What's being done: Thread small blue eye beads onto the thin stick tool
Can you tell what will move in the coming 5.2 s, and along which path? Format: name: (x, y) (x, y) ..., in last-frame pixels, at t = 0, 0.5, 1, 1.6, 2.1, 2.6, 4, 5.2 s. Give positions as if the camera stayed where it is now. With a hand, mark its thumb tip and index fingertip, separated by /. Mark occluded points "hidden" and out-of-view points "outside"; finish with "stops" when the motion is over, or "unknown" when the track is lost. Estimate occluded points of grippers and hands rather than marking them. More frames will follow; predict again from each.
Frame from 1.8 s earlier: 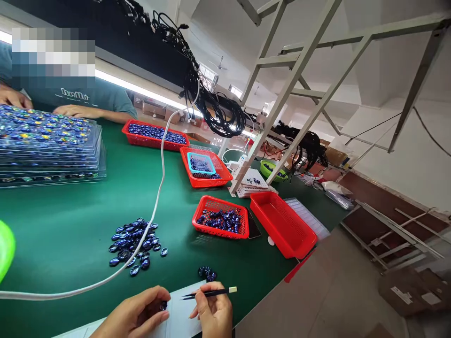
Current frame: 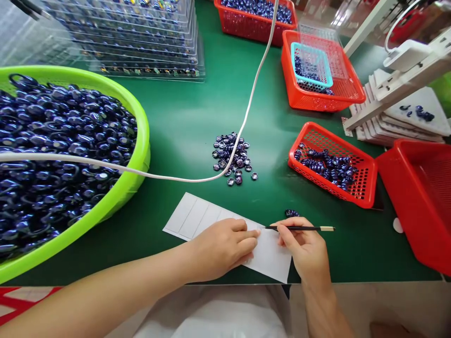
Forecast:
black tweezers with pale end: (300, 228) (297, 226) (297, 226) (309, 230) (341, 263) (322, 270) (317, 265) (317, 261)
small glossy blue bead: hidden hidden hidden (251, 249) (273, 226) (272, 231) stops
left hand: (253, 251)/(249, 255) (253, 252)/(250, 253) (252, 253)/(249, 254) (254, 254)/(252, 252) (281, 236)/(278, 224) (278, 239)/(274, 229) (277, 238)/(273, 230) (276, 235)/(277, 229)
right hand: (280, 225)/(279, 227) (279, 224)/(278, 226) (279, 224)/(278, 227) (289, 224)/(287, 225) (318, 248)/(318, 247) (294, 252)/(301, 251) (288, 250)/(296, 247) (293, 247)/(297, 245)

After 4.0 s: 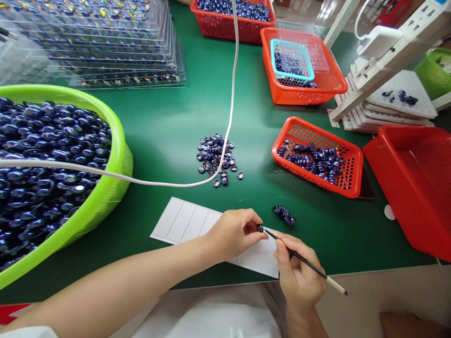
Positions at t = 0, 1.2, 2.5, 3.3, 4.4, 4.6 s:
black tweezers with pale end: (303, 259) (302, 255) (331, 269) (325, 257) (283, 226) (280, 223)
left hand: (264, 236)/(260, 228) (263, 233)/(264, 226) (225, 196)/(233, 171) (253, 216)/(262, 212) (223, 246)/(245, 235) (227, 245)/(246, 233)
right hand: (276, 247)/(282, 243) (280, 243)/(283, 241) (304, 250)/(309, 249) (304, 243)/(305, 241) (262, 226)/(265, 226) (262, 223)/(264, 223)

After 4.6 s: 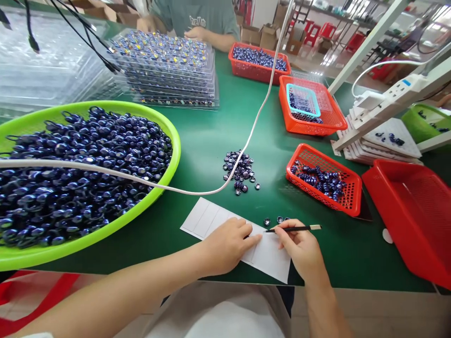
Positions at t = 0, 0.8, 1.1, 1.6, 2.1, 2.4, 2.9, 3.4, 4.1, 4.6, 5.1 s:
black tweezers with pale end: (292, 229) (293, 229) (294, 230) (292, 229) (299, 230) (320, 251) (320, 257) (320, 258) (308, 262) (307, 262) (301, 278)
small glossy blue bead: hidden hidden hidden hidden hidden (254, 232) (271, 236) (268, 236) stops
left hand: (243, 246)/(261, 237) (245, 247)/(261, 237) (245, 244)/(260, 237) (245, 243)/(259, 238) (245, 243)/(259, 238) (256, 236)/(263, 234) (276, 246)/(278, 234) (278, 252)/(267, 237) (274, 246)/(263, 235) (274, 245)/(264, 236) (269, 240)/(263, 236)
right hand: (277, 227)/(277, 229) (276, 228)/(277, 231) (279, 228)/(279, 232) (277, 229)/(278, 231) (282, 227)/(282, 230) (302, 240)/(301, 241) (303, 247)/(305, 248) (301, 249)/(306, 249) (287, 252)/(292, 248) (285, 252)/(289, 248) (278, 260)/(282, 255)

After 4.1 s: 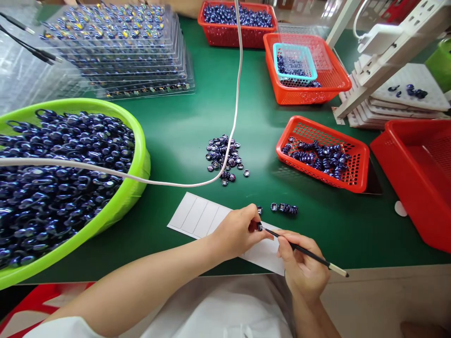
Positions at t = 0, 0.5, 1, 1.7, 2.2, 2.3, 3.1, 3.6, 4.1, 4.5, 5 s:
black tweezers with pale end: (304, 251) (303, 250) (296, 269) (304, 263) (303, 255) (302, 254) (300, 250) (302, 251) (314, 248) (315, 248) (291, 233)
left hand: (268, 235)/(254, 226) (268, 234)/(254, 227) (263, 230)/(255, 226) (266, 229)/(256, 227) (259, 229)/(257, 228) (259, 229)/(257, 228) (259, 228)/(257, 229) (263, 231)/(259, 228) (241, 201)/(242, 186) (262, 212)/(259, 211) (239, 219)/(244, 219)
right hand: (281, 241)/(286, 237) (279, 241)/(282, 238) (272, 250)/(273, 247) (280, 247)/(282, 245) (278, 244)/(278, 238) (278, 243)/(278, 237) (278, 240)/(277, 237) (278, 240)/(279, 236) (293, 236)/(293, 233) (295, 236)/(295, 232) (275, 234)/(272, 233)

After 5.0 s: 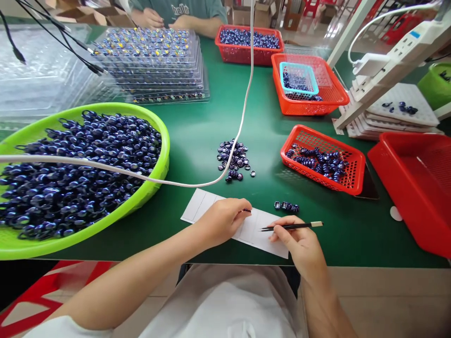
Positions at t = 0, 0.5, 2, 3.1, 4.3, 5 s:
black tweezers with pale end: (292, 226) (292, 216) (310, 229) (310, 239) (303, 240) (303, 248)
left hand: (245, 212)/(250, 214) (247, 228)/(258, 223) (245, 224)/(257, 218) (269, 224)/(272, 218) stops
right hand: (277, 226)/(275, 227) (274, 214)/(275, 216) (292, 222)/(292, 222) (292, 231)/(295, 229) (284, 232)/(286, 228) (283, 238)/(284, 234)

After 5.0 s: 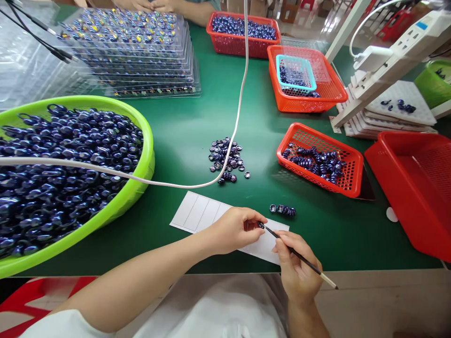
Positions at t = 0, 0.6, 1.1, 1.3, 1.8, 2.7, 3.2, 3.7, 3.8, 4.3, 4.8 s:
black tweezers with pale end: (300, 256) (305, 253) (295, 246) (295, 246) (315, 251) (312, 243) (287, 221) stops
left hand: (263, 232)/(268, 226) (259, 232)/(265, 226) (257, 233)/(267, 226) (258, 233)/(266, 228) (221, 191)/(225, 167) (248, 211)/(253, 212) (247, 228)/(245, 229) (248, 225)/(246, 225) stops
right hand: (278, 245)/(280, 241) (286, 240)/(284, 238) (278, 239)/(275, 232) (277, 239)/(275, 235) (299, 238)/(297, 238) (294, 235)/(293, 231) (269, 218)/(271, 220) stops

